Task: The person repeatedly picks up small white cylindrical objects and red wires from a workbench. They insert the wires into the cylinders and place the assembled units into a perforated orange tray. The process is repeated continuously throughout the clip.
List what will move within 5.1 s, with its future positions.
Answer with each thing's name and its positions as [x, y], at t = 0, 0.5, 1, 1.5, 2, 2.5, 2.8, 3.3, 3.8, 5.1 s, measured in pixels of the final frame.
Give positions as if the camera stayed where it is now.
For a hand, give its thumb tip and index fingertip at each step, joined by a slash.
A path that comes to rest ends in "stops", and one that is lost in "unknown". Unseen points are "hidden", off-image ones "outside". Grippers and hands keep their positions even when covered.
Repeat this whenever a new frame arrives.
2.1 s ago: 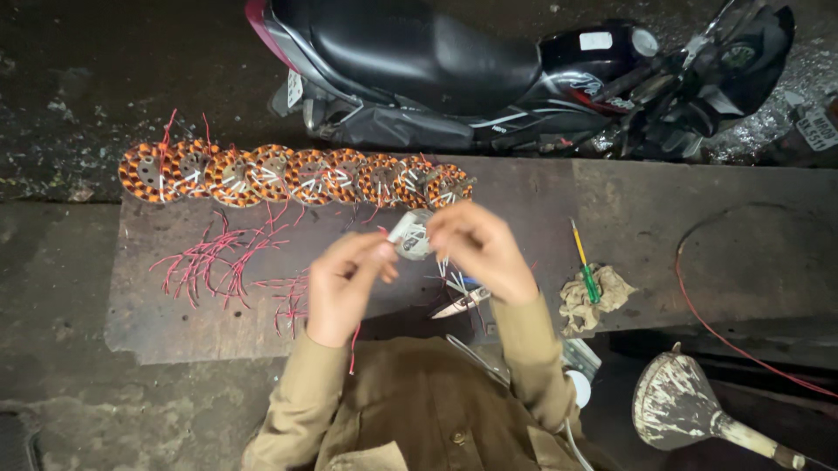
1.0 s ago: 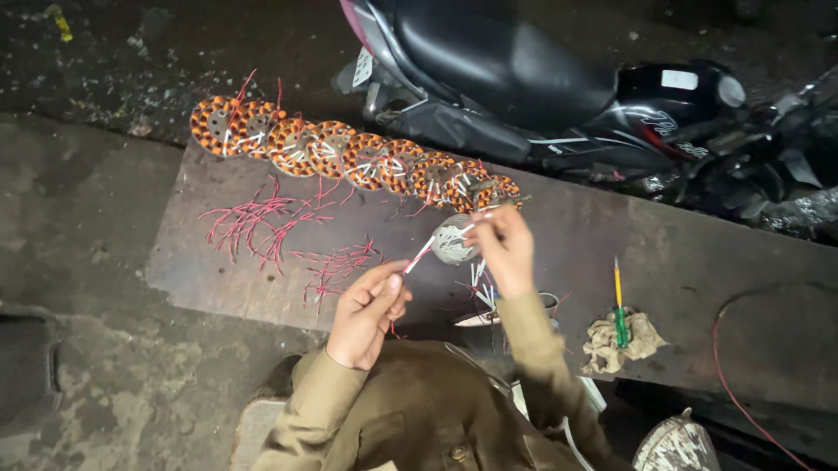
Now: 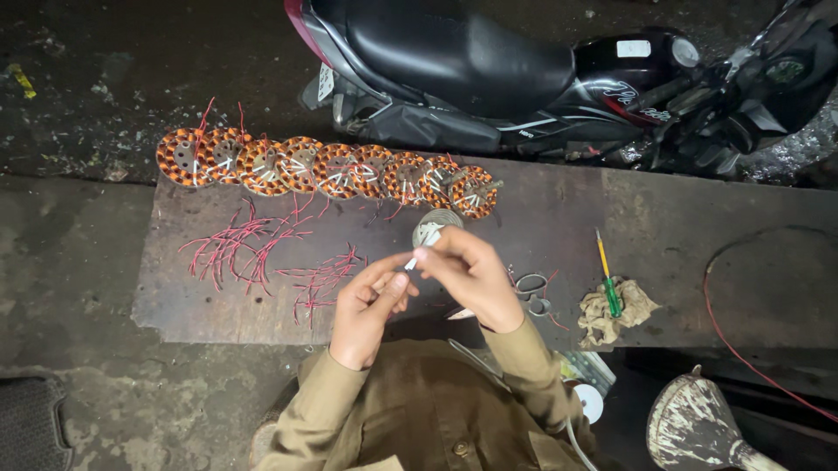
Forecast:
red and black wire pair: [403, 272] [409, 245] [436, 242] [478, 251] [493, 264] hidden hidden hidden hidden hidden
pair of white sleeves: [422, 251] [403, 194] [417, 200] [480, 219] [485, 247] [499, 244] stops
red and black wire pair: hidden hidden hidden hidden hidden [371, 266] [438, 265] [491, 276] [519, 290] [480, 256]
left hand: [403, 281]/[412, 259] [400, 237]/[410, 212] [417, 223]/[430, 216] [434, 236]/[436, 207] [363, 285]/[346, 263] [372, 264]/[366, 262] [437, 271]/[432, 268] [487, 259]/[487, 258] [393, 120]/[395, 127] [433, 212]/[433, 192]
right hand: [423, 254]/[430, 256] [420, 268]/[413, 268] [452, 253]/[437, 267] [492, 250]/[472, 265] [484, 243]/[517, 239] [433, 268]/[436, 272] [451, 245]/[446, 243] [496, 272]/[492, 282] [526, 291]/[513, 298] [486, 268]/[487, 264]

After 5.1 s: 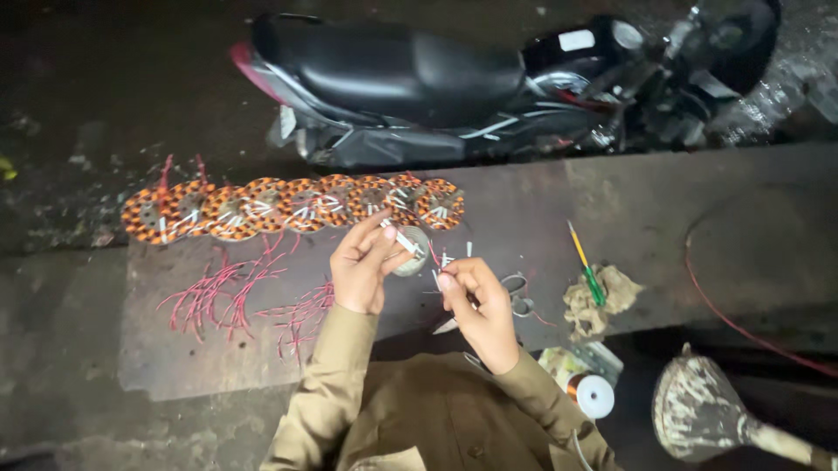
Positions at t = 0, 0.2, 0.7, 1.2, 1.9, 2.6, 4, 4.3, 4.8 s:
red and black wire pair: [439, 270] [417, 272] [407, 273] [411, 276] [421, 276] [434, 273] [473, 271] hidden hidden
pair of white sleeves: [402, 239] [383, 234] [375, 233] [377, 238] [397, 244] [417, 253] [473, 253] stops
left hand: [390, 233]/[388, 213] [369, 230]/[368, 209] [361, 228]/[360, 206] [366, 232]/[365, 205] [386, 238]/[383, 212] [410, 250]/[379, 203] [407, 257]/[408, 255] [416, 242]/[420, 237] [457, 270]/[457, 266]
right hand: [445, 280]/[446, 277] [424, 281]/[426, 275] [416, 285]/[416, 281] [419, 286]/[419, 282] [422, 283]/[424, 278] [443, 273]/[440, 252] [468, 294]/[468, 296] [437, 280]/[432, 281] [456, 248]/[449, 256]

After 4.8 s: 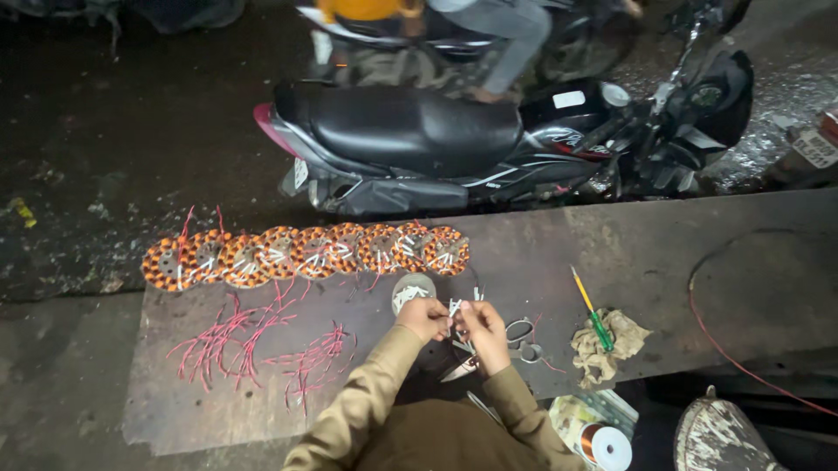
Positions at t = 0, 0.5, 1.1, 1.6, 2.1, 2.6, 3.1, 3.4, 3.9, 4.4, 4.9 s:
pair of white sleeves: [454, 309] [526, 336] hidden hidden [468, 302] [394, 314] [307, 337] [257, 372] [227, 391] [266, 327] [255, 257]
red and black wire pair: hidden hidden hidden hidden hidden hidden hidden hidden hidden [348, 283] [316, 292]
left hand: [463, 317]/[463, 313] [426, 278]/[433, 282] [430, 293]/[429, 283] [424, 294]/[423, 284] [433, 294]/[432, 279] [399, 308]/[394, 276] [311, 322]/[299, 298] [260, 356]/[245, 338] [228, 376]/[207, 355] [268, 310]/[256, 286] [250, 264]/[231, 235]
right hand: [462, 296]/[456, 303] [533, 319]/[528, 324] [495, 291]/[494, 297] [471, 278]/[469, 283] [444, 280]/[438, 283] [381, 299]/[379, 306] [315, 314]/[319, 334] [303, 329]/[333, 345] [317, 313]/[330, 327] [336, 270]/[341, 264] [319, 296]/[322, 283]

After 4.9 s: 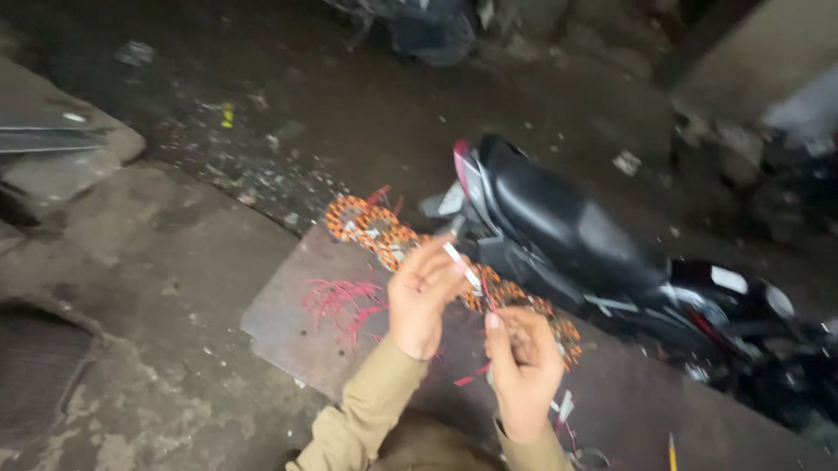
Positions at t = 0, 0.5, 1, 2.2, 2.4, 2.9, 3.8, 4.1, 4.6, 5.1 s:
pair of white sleeves: [462, 266] [476, 276] [486, 284] [494, 290] [493, 289] [496, 291] [498, 281] [510, 292] [537, 316] [592, 396]
red and black wire pair: [491, 321] [532, 337] [520, 331] [525, 366] [526, 364] [523, 364] [520, 336] [528, 342] [548, 366] [585, 431]
left hand: [460, 269]/[452, 239] [472, 281]/[460, 247] [485, 289]/[470, 254] [490, 294]/[484, 256] [491, 295]/[483, 258] [492, 295]/[485, 259] [503, 291]/[486, 244] [510, 299]/[497, 254] [538, 318]/[531, 283] [445, 347]/[427, 328]
right hand: [492, 325]/[499, 317] [536, 331]/[537, 328] [519, 334]/[525, 322] [531, 353]/[520, 372] [532, 350]/[523, 371] [523, 350]/[518, 369] [536, 341]/[539, 310] [540, 335]/[540, 313] [549, 360]/[555, 331] [585, 428]/[595, 422]

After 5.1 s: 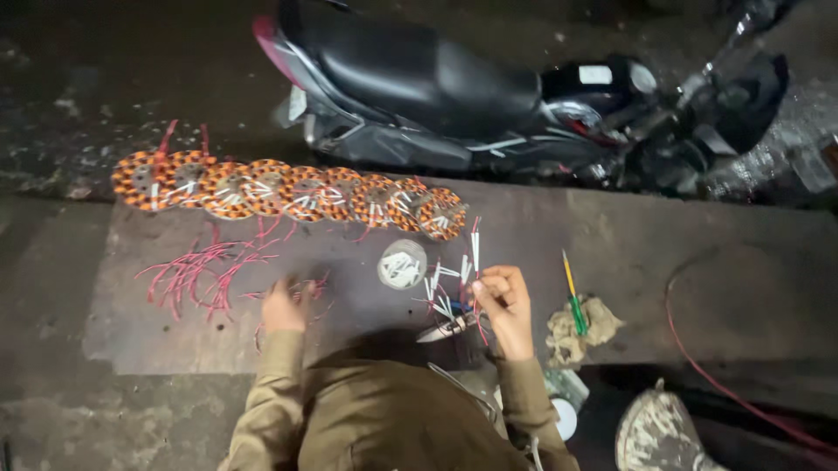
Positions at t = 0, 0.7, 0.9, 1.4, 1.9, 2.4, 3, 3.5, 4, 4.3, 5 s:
pair of white sleeves: hidden hidden hidden hidden [413, 249] [385, 253] [369, 253] [354, 252] [320, 254] [277, 263] [207, 306]
left hand: [321, 269]/[296, 257] [304, 302]/[305, 297] [296, 301]/[294, 287] [299, 297]/[297, 288] [358, 254]/[352, 245] [393, 242]/[386, 234] [357, 233]/[357, 214] [353, 242]/[354, 227] [311, 234]/[311, 218] [276, 239]/[273, 222] [201, 286]/[193, 275]
right hand: [475, 284]/[484, 273] [384, 266]/[385, 267] [387, 269]/[388, 266] [407, 275]/[397, 257] [404, 252]/[396, 232] [384, 254]/[374, 234] [367, 249]/[365, 218] [351, 266]/[349, 235] [333, 261]/[329, 253] [306, 261]/[309, 264] [316, 280]/[327, 287]

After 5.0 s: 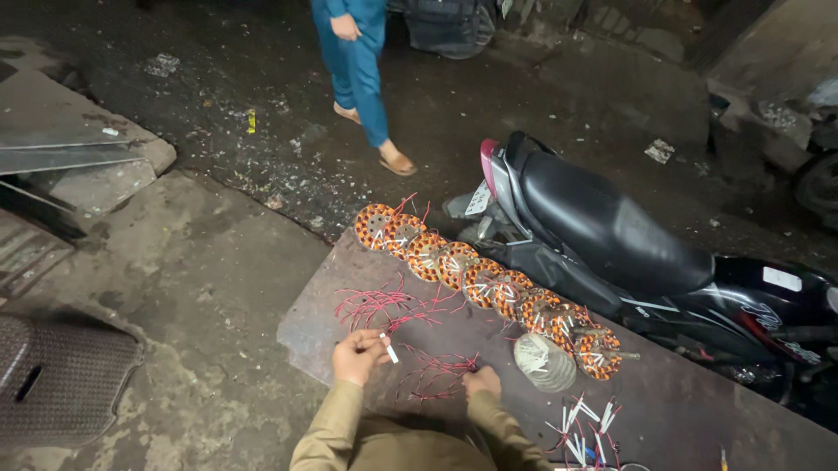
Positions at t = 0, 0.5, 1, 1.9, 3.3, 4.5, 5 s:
pair of white sleeves: [389, 348] [390, 341] [410, 330] [484, 308] [519, 331] [533, 334] [537, 334]
red and black wire pair: [461, 370] [469, 362] [504, 372] [518, 359] [545, 369] [571, 378] [571, 382]
left hand: [393, 330]/[390, 318] [395, 324]/[393, 311] [412, 312]/[413, 296] [482, 308]/[477, 282] [518, 332]/[512, 302] [535, 336]/[518, 295] [539, 334]/[523, 296]
right hand: [461, 363]/[466, 374] [473, 341]/[483, 343] [519, 337]/[517, 330] [517, 341]/[514, 350] [545, 363]/[549, 369] [577, 382]/[602, 376] [576, 387]/[609, 383]

